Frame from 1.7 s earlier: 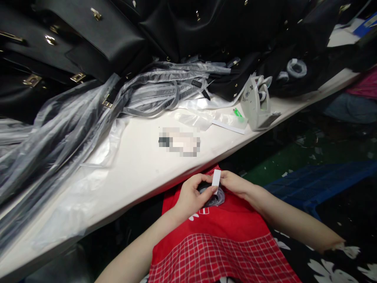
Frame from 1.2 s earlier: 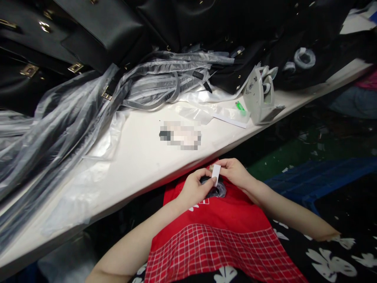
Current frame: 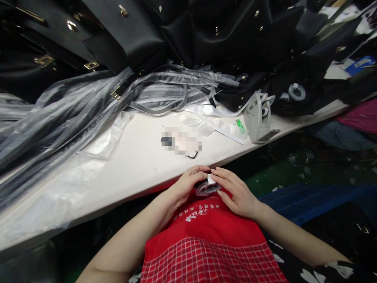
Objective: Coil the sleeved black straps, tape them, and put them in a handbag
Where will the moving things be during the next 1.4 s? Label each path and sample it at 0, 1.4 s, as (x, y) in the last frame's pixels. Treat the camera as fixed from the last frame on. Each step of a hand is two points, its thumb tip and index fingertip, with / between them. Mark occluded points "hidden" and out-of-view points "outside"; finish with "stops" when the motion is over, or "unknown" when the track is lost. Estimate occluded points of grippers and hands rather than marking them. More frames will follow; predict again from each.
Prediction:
sleeved black strap: (208, 187) (222, 169)
white paper strip: (211, 179) (222, 171)
left hand: (212, 177)/(211, 171) (226, 170)/(220, 164)
right hand: (221, 193)/(210, 179) (259, 146)/(258, 151)

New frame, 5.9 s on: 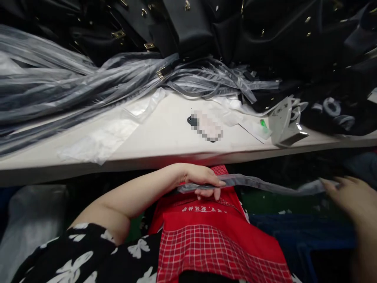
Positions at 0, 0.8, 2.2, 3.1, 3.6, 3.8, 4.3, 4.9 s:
sleeved black strap: (253, 182) (226, 181) (239, 168) (222, 163) (214, 134) (221, 160) (206, 136) (233, 176)
left hand: (228, 187)/(217, 203) (225, 173)/(217, 192) (250, 152)/(248, 152) (234, 181)/(221, 175) (226, 143)/(227, 131) (231, 177)/(217, 176) (195, 119)/(211, 126) (238, 174)/(218, 182)

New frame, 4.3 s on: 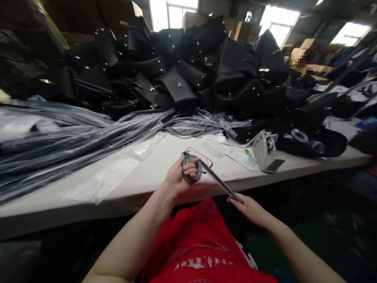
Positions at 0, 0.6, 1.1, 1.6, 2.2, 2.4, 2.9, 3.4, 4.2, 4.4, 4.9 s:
sleeved black strap: (197, 168) (226, 207) (217, 189) (225, 228) (222, 230) (224, 223) (222, 216) (221, 215) (220, 218) stops
left hand: (188, 155)/(199, 160) (229, 203)/(212, 215) (214, 172)/(226, 188) (227, 211)/(230, 203) (223, 213)/(229, 219) (223, 210)/(227, 216) (220, 206)/(224, 212) (219, 206)/(223, 211) (218, 210)/(222, 214) stops
right hand: (229, 204)/(227, 206) (232, 211)/(232, 220) (225, 190)/(211, 194) (222, 221)/(223, 219) (224, 210)/(223, 209) (241, 163)/(240, 161) (241, 162)/(239, 162) (240, 163)/(239, 162) (243, 159)/(243, 162) (244, 160)/(243, 163) (240, 164)/(239, 167)

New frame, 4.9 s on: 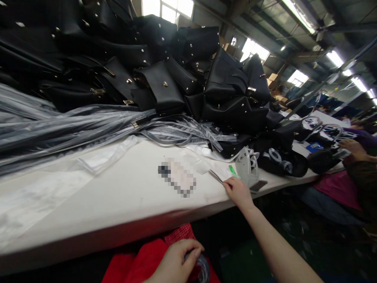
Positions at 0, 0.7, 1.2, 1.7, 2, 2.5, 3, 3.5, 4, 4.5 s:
sleeved black strap: (201, 267) (197, 277) (198, 276) (198, 276) (199, 278) (198, 281) outside outside outside outside
white paper strip: (219, 178) (218, 177) (217, 178) (221, 172) (237, 163) (222, 267) (217, 276) outside (209, 270) (205, 264)
left hand: (199, 250)/(205, 253) (201, 249)/(206, 254) (202, 251)/(207, 254) (203, 251)/(207, 255) (204, 253)/(209, 256) (199, 237)/(209, 258) (200, 246)/(211, 267) outside outside (207, 275)/(204, 268)
right hand: (225, 183)/(223, 186) (222, 183)/(222, 180) (223, 183)/(223, 181) (226, 179)/(225, 181) (238, 171)/(236, 170) (219, 248)/(213, 245) outside (209, 272)/(208, 264) (207, 262)/(207, 268) (210, 269)/(205, 267)

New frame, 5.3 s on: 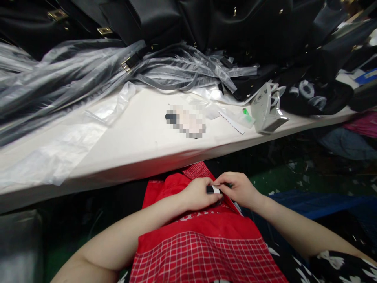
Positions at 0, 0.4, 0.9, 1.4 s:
sleeved black strap: (212, 192) (215, 172) (219, 170) (223, 168)
white paper strip: (216, 189) (218, 169) (220, 169) (223, 170)
left hand: (221, 197)/(215, 192) (220, 171)/(219, 167) unknown
right hand: (218, 186)/(214, 188) (225, 188)/(217, 169) (288, 107)/(278, 115) (278, 128)/(275, 136)

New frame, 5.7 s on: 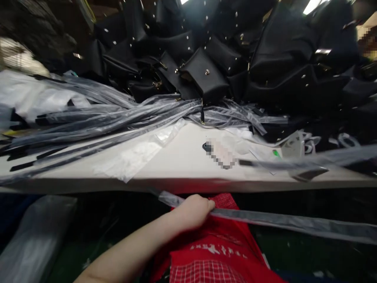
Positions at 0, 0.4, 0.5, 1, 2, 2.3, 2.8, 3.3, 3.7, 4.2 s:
sleeved black strap: (271, 220) (277, 232) (260, 226) (249, 220) (274, 208) (243, 189) (253, 193) (261, 209) (250, 191) (247, 178)
left hand: (209, 212)/(210, 215) (242, 228)/(232, 245) (262, 233)/(251, 249) (249, 215)/(244, 233) (276, 197)/(279, 221) (253, 180)/(254, 183) unknown

